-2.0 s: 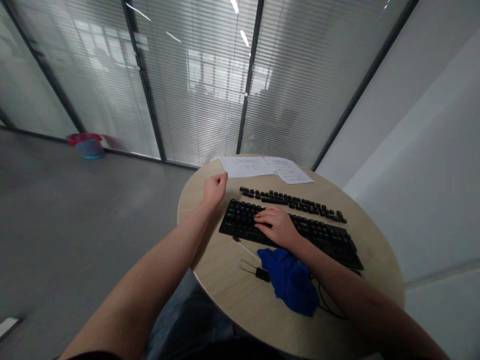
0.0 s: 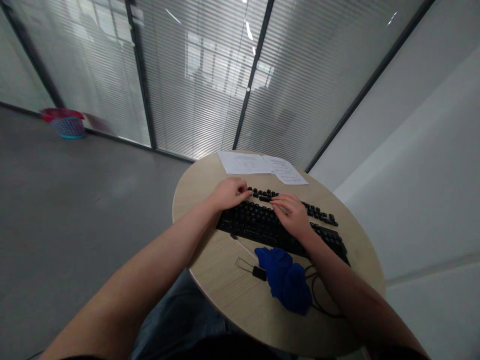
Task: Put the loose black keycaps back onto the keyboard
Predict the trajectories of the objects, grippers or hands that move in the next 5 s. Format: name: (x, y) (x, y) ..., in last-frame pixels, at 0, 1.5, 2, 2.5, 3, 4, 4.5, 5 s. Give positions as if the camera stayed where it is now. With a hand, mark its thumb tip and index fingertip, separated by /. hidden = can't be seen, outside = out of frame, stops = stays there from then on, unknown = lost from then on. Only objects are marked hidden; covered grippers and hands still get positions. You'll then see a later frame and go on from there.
small black keycap: (269, 191) (275, 180) (264, 216) (259, 220) stops
left hand: (250, 192)/(243, 195) (259, 217)/(261, 203) (258, 211)/(259, 204) (256, 209)/(256, 201) stops
right hand: (273, 206)/(268, 205) (275, 182)/(274, 180) (267, 219)/(264, 218) (262, 222)/(257, 221) (261, 223)/(256, 223) (261, 223)/(256, 222) (263, 221)/(258, 219) (261, 223)/(256, 224)

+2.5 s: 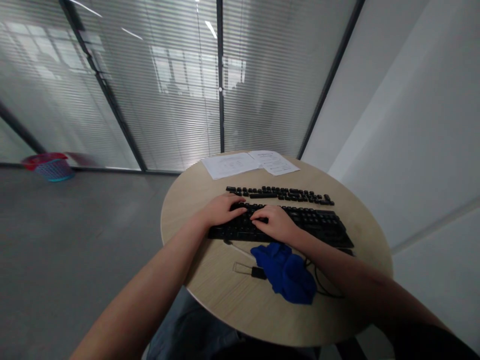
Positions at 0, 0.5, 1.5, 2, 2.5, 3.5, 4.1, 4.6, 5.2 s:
left hand: (246, 210)/(246, 201) (245, 210)/(246, 201) (244, 208)/(245, 201) (243, 207)/(244, 201) (244, 207)/(245, 201) (244, 209)/(245, 203) (251, 213)/(250, 203) (254, 217)/(253, 205) (254, 217)/(254, 206)
right hand: (254, 222)/(249, 222) (254, 222)/(249, 224) (254, 222)/(249, 223) (255, 220)/(250, 219) (253, 223)/(249, 225) (256, 225)/(250, 223) (272, 200)/(264, 200) (275, 188)/(270, 187) (267, 187)/(264, 186)

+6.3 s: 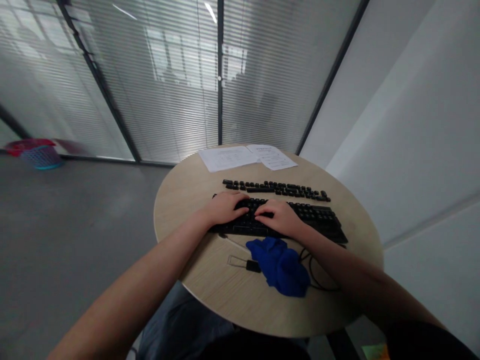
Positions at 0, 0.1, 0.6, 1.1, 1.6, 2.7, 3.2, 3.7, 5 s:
small black keycap: hidden hidden hidden hidden hidden (265, 181) (265, 181) (269, 200) (258, 214)
left hand: (247, 210)/(250, 200) (247, 209)/(249, 200) (246, 209)/(250, 200) (245, 209)/(250, 200) (249, 216)/(254, 217) (252, 216)/(251, 215) (247, 207)/(250, 207) stops
right hand: (257, 217)/(255, 217) (256, 218)/(254, 217) (256, 218)/(253, 219) (266, 213)/(254, 214) (284, 192)/(275, 192) (267, 180)/(264, 179) (267, 181)/(263, 180) (271, 198)/(267, 198) (259, 216)/(258, 217)

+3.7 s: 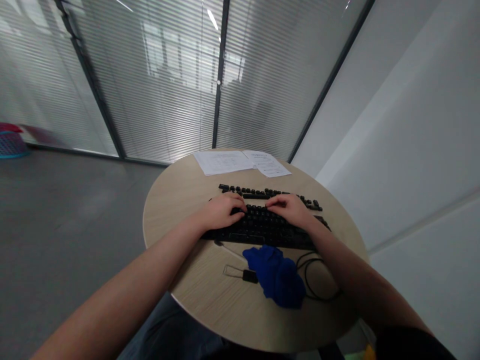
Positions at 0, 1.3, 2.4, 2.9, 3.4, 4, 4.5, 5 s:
small black keycap: (266, 207) (255, 222) (253, 224) (254, 224) (255, 224) (257, 223) hidden hidden
left hand: (242, 214)/(247, 214) (242, 215)/(246, 217) (243, 215)/(248, 214) (243, 215)/(248, 214) (243, 215)/(248, 214) (245, 215)/(250, 216) (255, 228)/(258, 225) (254, 231)/(256, 225)
right hand: (269, 206)/(265, 205) (256, 223)/(255, 224) (256, 226)/(253, 226) (257, 227)/(253, 224) (258, 227)/(255, 226) (270, 222)/(257, 220) (288, 197)/(281, 194) (272, 188)/(270, 188)

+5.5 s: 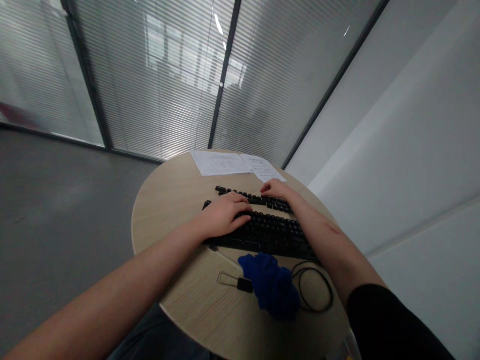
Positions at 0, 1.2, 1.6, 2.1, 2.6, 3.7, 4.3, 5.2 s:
small black keycap: (263, 194) (264, 193) (262, 192) (266, 191) (261, 224) (261, 231) stops
right hand: (263, 195)/(261, 193) (265, 190)/(267, 191) (262, 192)/(262, 192) (266, 195)/(264, 188) (262, 232)/(258, 223) (262, 233)/(259, 233) stops

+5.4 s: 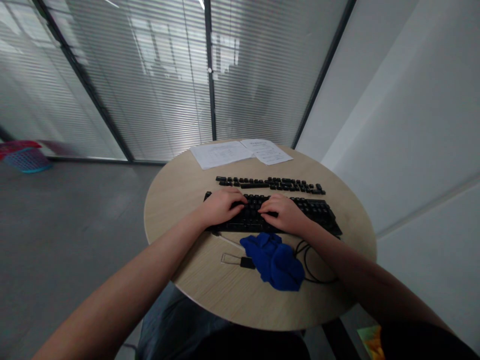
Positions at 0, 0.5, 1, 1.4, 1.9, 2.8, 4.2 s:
small black keycap: hidden hidden hidden hidden (273, 178) (266, 167) (265, 212)
left hand: (243, 206)/(248, 205) (243, 206)/(248, 206) (246, 207)/(253, 206) (253, 218)/(260, 215) (252, 218)/(258, 213) (249, 213)/(255, 202) (238, 197)/(243, 193)
right hand: (262, 214)/(258, 216) (269, 214)/(259, 215) (277, 204)/(263, 203) (290, 189)/(280, 189) (275, 176)/(272, 175) (269, 174)/(264, 168) (265, 214)/(265, 215)

